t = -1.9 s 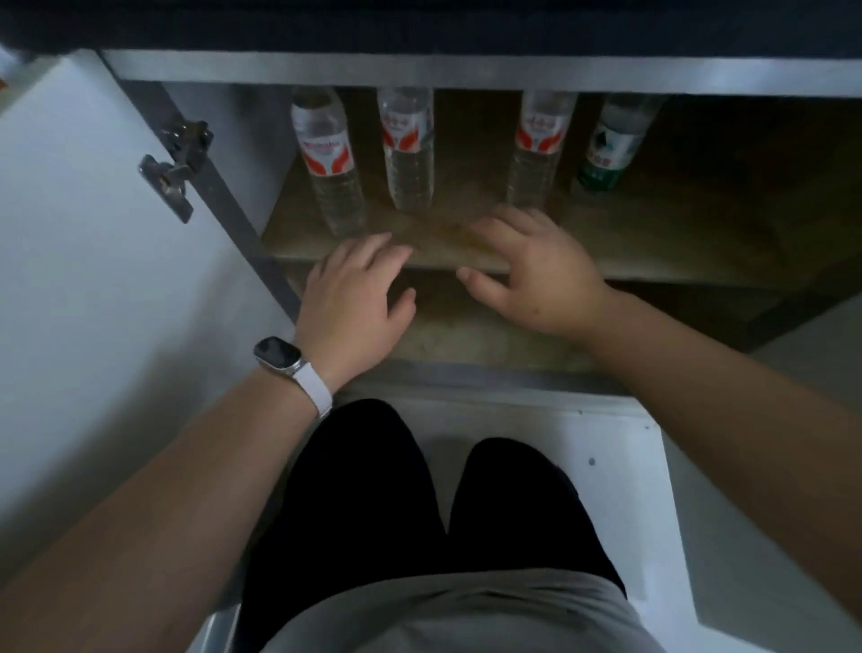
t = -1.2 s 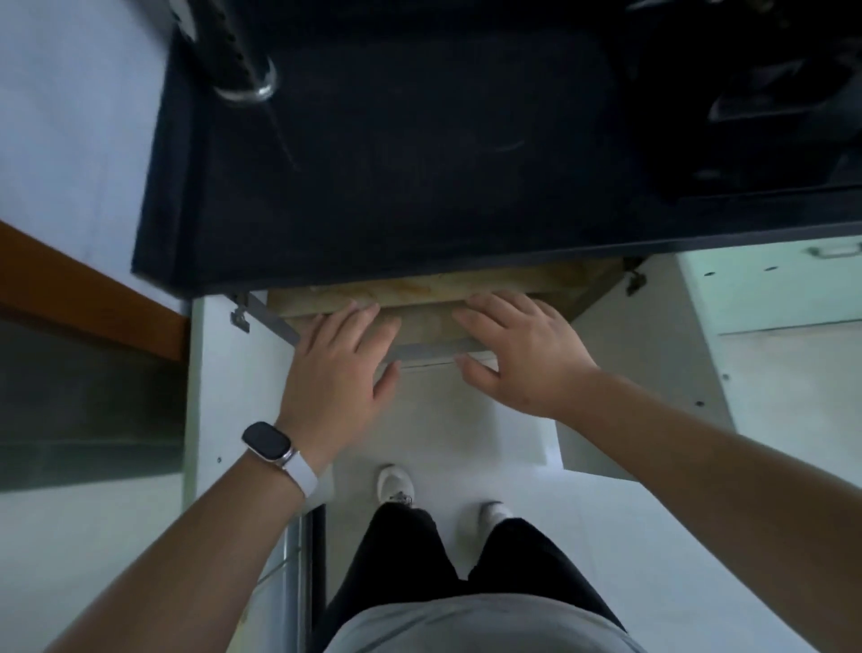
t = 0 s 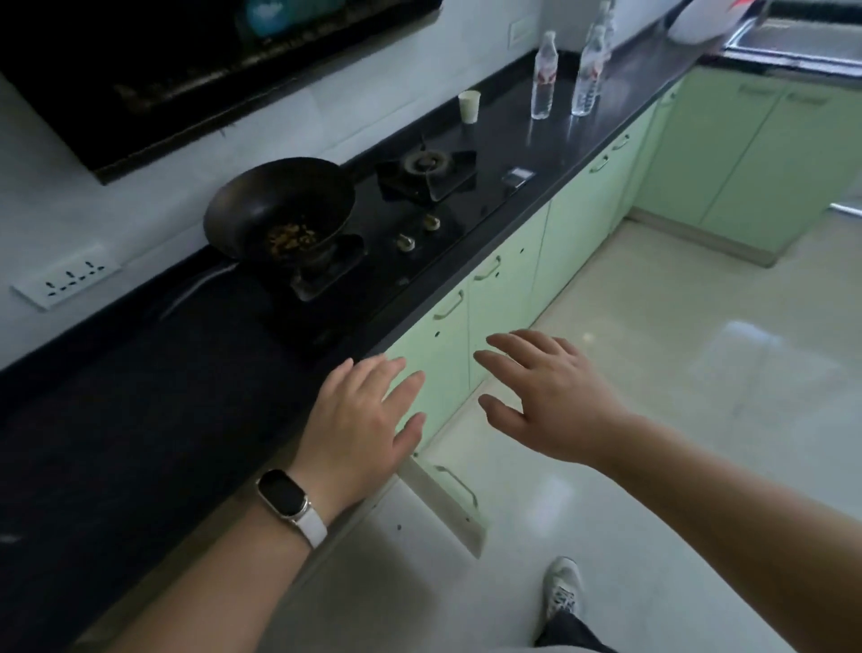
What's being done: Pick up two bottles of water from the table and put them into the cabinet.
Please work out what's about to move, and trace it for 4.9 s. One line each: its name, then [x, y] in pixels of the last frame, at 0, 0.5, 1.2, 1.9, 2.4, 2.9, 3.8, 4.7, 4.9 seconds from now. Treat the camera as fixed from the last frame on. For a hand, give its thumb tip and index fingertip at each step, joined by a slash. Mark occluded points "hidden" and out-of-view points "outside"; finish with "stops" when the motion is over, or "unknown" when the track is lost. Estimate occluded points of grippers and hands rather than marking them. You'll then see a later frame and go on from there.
left hand: [415, 415]/[410, 378] [654, 289]/[639, 269] [733, 178]/[729, 164] [713, 107]/[712, 98] [770, 68]/[761, 62] [758, 58]/[746, 53] [620, 59]/[606, 62] [557, 73]/[537, 69] [557, 70]/[535, 73]
right hand: [486, 398]/[485, 363] [740, 288]/[730, 270] [819, 176]/[819, 173] [781, 95]/[787, 96] [824, 54]/[819, 54] [811, 36]/[803, 37] [659, 39]/[651, 42] [600, 74]/[581, 69] [599, 75]/[582, 66]

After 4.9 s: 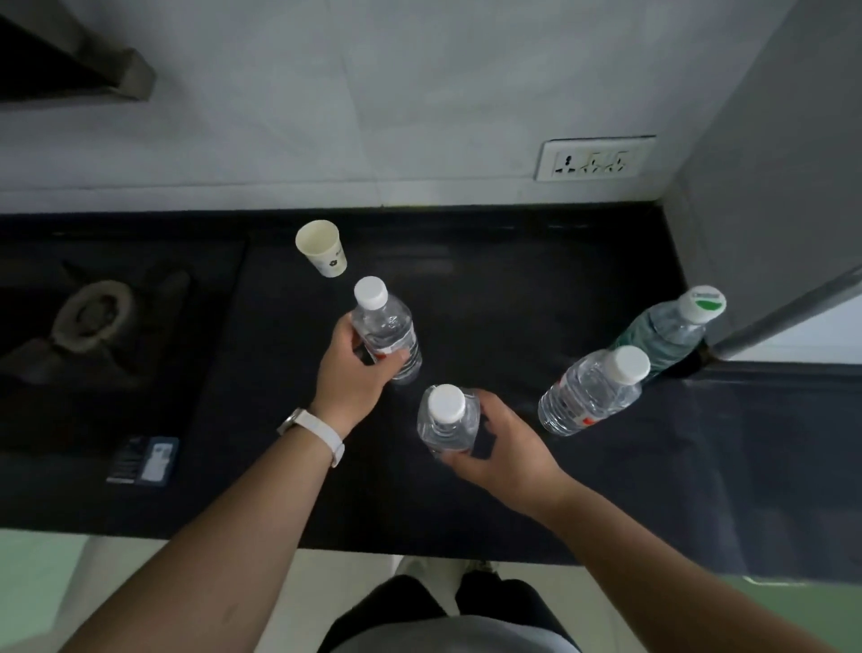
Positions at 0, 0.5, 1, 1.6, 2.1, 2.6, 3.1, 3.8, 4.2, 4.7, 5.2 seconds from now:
clear water bottle with red label: [385, 331] [357, 371] [161, 524] outside outside outside outside outside outside outside outside
clear water bottle with red label: [448, 420] [438, 412] [290, 491] outside outside outside outside outside outside outside outside
left hand: [408, 353]/[374, 316] [381, 388]/[346, 352] [196, 540]/[129, 513] outside outside outside outside unknown
right hand: [443, 457]/[454, 397] [431, 446]/[443, 395] [283, 536]/[295, 472] outside outside outside outside outside outside outside outside

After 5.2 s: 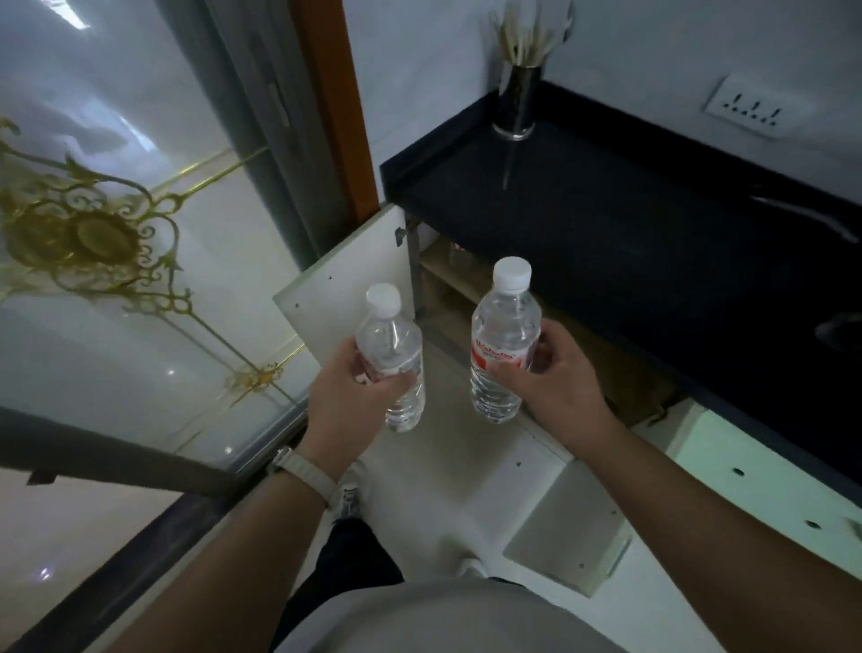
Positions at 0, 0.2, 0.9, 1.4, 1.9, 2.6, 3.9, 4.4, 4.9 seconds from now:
clear water bottle with red label: [392, 358] [364, 297] [363, 264] [414, 290] [441, 328] [459, 296] [475, 268] stops
clear water bottle with red label: [504, 342] [469, 295] [413, 279] [466, 306] [478, 341] [490, 310] [507, 277] [506, 286] [506, 286]
left hand: [409, 375]/[388, 343] [388, 322]/[373, 291] [376, 295]/[376, 273] [423, 316]/[421, 295] [448, 346]/[445, 326] [472, 302]/[468, 282] [488, 269]/[481, 252] [465, 305]/[467, 284] [453, 324]/[456, 308]
right hand: [489, 364]/[512, 323] [465, 322]/[498, 296] [418, 312]/[451, 307] [462, 331]/[487, 329] [477, 353]/[495, 346] [493, 318]/[506, 306] [505, 277]/[520, 266] [499, 312]/[510, 298] [487, 330]/[499, 322]

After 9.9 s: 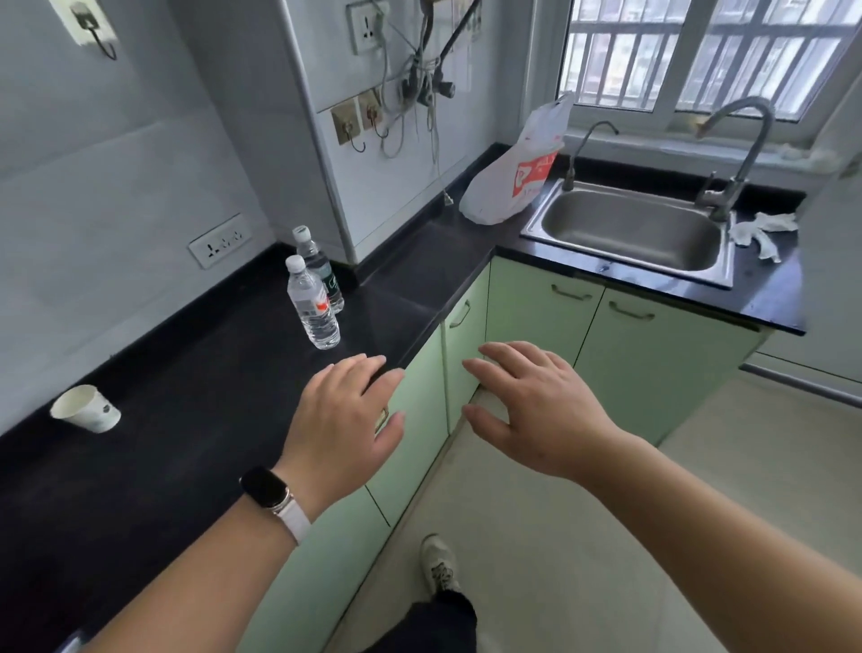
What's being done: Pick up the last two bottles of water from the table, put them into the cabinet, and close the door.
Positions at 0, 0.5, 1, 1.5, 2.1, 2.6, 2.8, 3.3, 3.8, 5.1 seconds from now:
clear water bottle with red label: [312, 304] [312, 304] [312, 304] [312, 304] [310, 307] [305, 308] [303, 309] [311, 323] [357, 389] outside
clear water bottle with green label: [321, 269] [321, 269] [321, 269] [321, 269] [316, 266] [310, 272] [309, 272] [306, 261] [331, 309] outside
left hand: [393, 412]/[389, 378] [366, 316]/[361, 300] [333, 281]/[324, 269] [317, 274]/[295, 274] [325, 293]/[287, 290] [322, 297]/[291, 288] [319, 295]/[289, 290] [328, 299]/[296, 302] [371, 349]/[341, 374] outside
right hand: [468, 407]/[472, 367] [421, 303]/[424, 283] [378, 260]/[378, 249] [357, 248]/[344, 238] [327, 270]/[310, 251] [319, 281]/[302, 264] [316, 279]/[303, 264] [318, 268]/[295, 253] [356, 313]/[316, 298] outside

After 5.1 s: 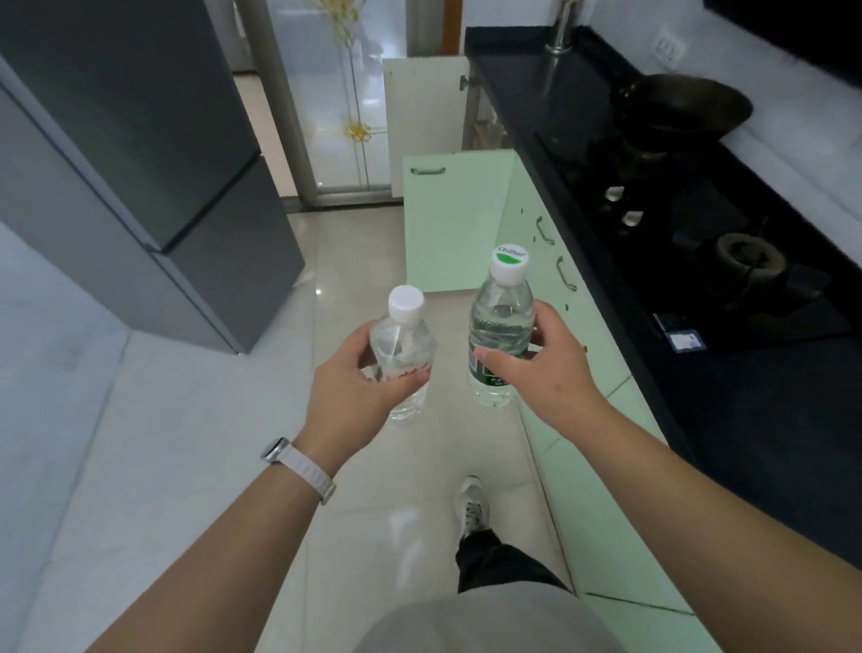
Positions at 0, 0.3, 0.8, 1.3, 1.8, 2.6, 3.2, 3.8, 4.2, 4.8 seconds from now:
clear water bottle with red label: [403, 353] [414, 262] [387, 189] [286, 132] [253, 93] [313, 34] [347, 21] [378, 16] [417, 25] [453, 27]
clear water bottle with green label: [501, 327] [491, 235] [450, 155] [341, 104] [303, 67] [357, 24] [387, 19] [398, 12] [435, 24] [462, 30]
left hand: [426, 373]/[402, 329] [436, 275]/[412, 240] [408, 198]/[383, 173] [303, 137]/[286, 121] [267, 99]/[254, 83] [325, 38]/[315, 26] [353, 30]/[352, 17] [378, 20]/[383, 14] [415, 29]/[424, 23] [448, 30]/[460, 26]
right hand: [479, 353]/[501, 309] [473, 256]/[488, 222] [435, 174]/[448, 146] [327, 117]/[341, 98] [289, 79]/[305, 59] [345, 31]/[358, 23] [379, 31]/[389, 16] [389, 20]/[409, 17] [426, 34]/[443, 30] [455, 39]/[470, 38]

